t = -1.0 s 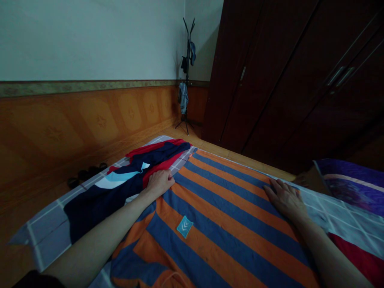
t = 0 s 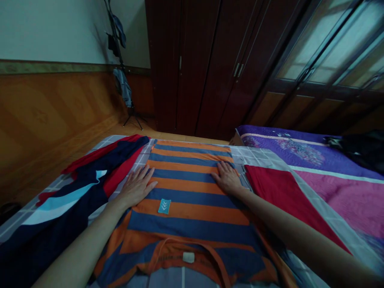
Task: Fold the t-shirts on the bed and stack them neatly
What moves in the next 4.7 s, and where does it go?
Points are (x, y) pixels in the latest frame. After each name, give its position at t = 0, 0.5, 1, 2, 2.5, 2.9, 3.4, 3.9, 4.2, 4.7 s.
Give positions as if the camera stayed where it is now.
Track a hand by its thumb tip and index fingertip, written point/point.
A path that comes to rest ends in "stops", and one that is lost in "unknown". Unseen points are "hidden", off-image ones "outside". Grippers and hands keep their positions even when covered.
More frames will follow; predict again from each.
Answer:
left hand: (155, 182)/(153, 169) (161, 196)/(162, 178) outside/(243, 279) outside outside outside outside/(260, 287) (192, 247)/(198, 232) (116, 207)/(118, 198) (110, 198)/(106, 203)
right hand: (211, 173)/(215, 164) (210, 238)/(207, 210) (272, 248)/(278, 239) (298, 247)/(298, 252) (235, 259)/(232, 253) (259, 243)/(254, 235) (238, 226)/(235, 207) (223, 240)/(220, 210) (154, 276)/(137, 246) outside

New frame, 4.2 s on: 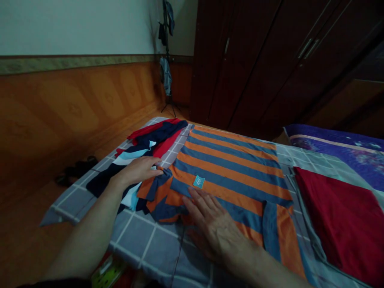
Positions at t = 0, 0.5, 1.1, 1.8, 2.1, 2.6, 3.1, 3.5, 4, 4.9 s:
left hand: (164, 171)/(164, 165) (160, 163)/(157, 166) (162, 177)/(152, 179) (163, 168)/(167, 161) (169, 174)/(175, 163) (172, 171)/(174, 174) (169, 186)/(162, 187) (164, 189)/(158, 190) (164, 189)/(156, 191) (177, 221)/(178, 228)
right hand: (193, 227)/(182, 200) (171, 230)/(169, 230) (164, 231)/(161, 224) (158, 244)/(155, 226) (156, 251)/(153, 231) (155, 256)/(155, 248) (176, 165)/(178, 164) (180, 165)/(180, 165) (175, 167)/(177, 167) (271, 276)/(253, 259)

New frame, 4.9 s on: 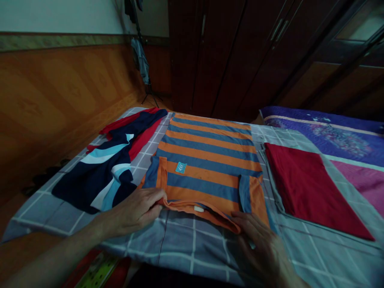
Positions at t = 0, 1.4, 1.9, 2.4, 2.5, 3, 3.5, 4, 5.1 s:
orange and blue striped t-shirt: (205, 166) (209, 170) (208, 171) (210, 147) stops
left hand: (159, 205)/(161, 211) (133, 211)/(152, 204) unknown
right hand: (242, 232)/(229, 223) (304, 241)/(289, 229) (271, 187)/(269, 194) (248, 126)/(248, 129) (247, 127)/(247, 129) (248, 124)/(247, 125) (234, 129)/(232, 121) (226, 137)/(226, 127) (224, 139)/(225, 129)

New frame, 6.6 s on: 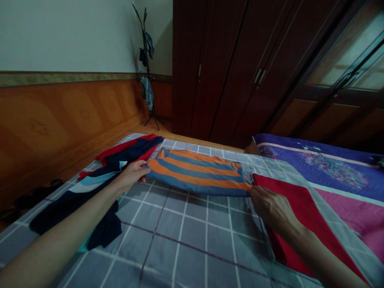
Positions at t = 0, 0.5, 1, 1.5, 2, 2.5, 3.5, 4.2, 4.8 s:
orange and blue striped t-shirt: (199, 172) (192, 196) (192, 196) (192, 196) (192, 196) (192, 196) (192, 196) (192, 198) (190, 195)
left hand: (153, 171)/(151, 168) (163, 187)/(168, 179) (177, 190)/(181, 179) (178, 190)/(182, 178) (179, 190)/(182, 178) (179, 190)/(181, 177) (164, 172)/(163, 161) (162, 167)/(162, 159) (151, 158)/(152, 155)
right hand: (255, 197)/(248, 199) (205, 224)/(197, 210) (218, 225)/(220, 201) (183, 206)/(186, 185) (210, 184)/(216, 172) (210, 183)/(214, 171) (210, 202)/(212, 185) (245, 202)/(244, 196) (240, 206)/(247, 212)

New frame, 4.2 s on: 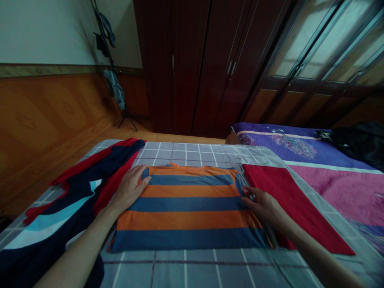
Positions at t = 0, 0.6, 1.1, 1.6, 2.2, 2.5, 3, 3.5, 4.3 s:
orange and blue striped t-shirt: (189, 204) (187, 202) (185, 203) (158, 203) (156, 198) (157, 201) (157, 200) (156, 201) (181, 215)
left hand: (149, 177)/(148, 166) (134, 168)/(134, 164) (132, 168)/(133, 163) (133, 168)/(136, 164) (141, 178)/(141, 167) (140, 180)/(142, 167) (140, 181)/(142, 167) (139, 181)/(140, 168) (162, 189)/(166, 176)
right hand: (242, 195)/(240, 188) (238, 200)/(244, 204) (230, 195)/(227, 190) (150, 192)/(156, 169) (116, 240)/(114, 219) (125, 247)/(116, 237) (138, 248)/(132, 249) (176, 238)/(163, 237) (212, 245)/(196, 233)

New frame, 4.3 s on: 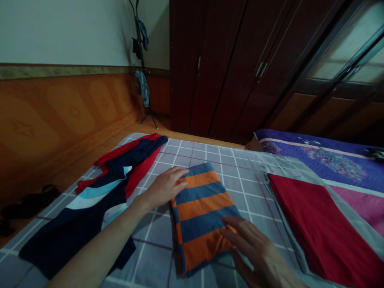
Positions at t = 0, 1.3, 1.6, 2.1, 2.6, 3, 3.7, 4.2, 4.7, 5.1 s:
left hand: (185, 185)/(189, 173) (200, 169)/(197, 159) (200, 169)/(197, 159) (230, 200)/(231, 184) (203, 177)/(201, 163) (198, 191)/(199, 173) (200, 228)/(202, 197) (203, 245)/(208, 207) stops
right hand: (235, 250)/(218, 233) outside/(190, 229) outside/(188, 234) (190, 280)/(177, 261) (190, 276)/(178, 263) (192, 280)/(178, 265) (238, 240)/(239, 208) (221, 228)/(220, 196) (201, 208)/(196, 182) (187, 195)/(183, 177)

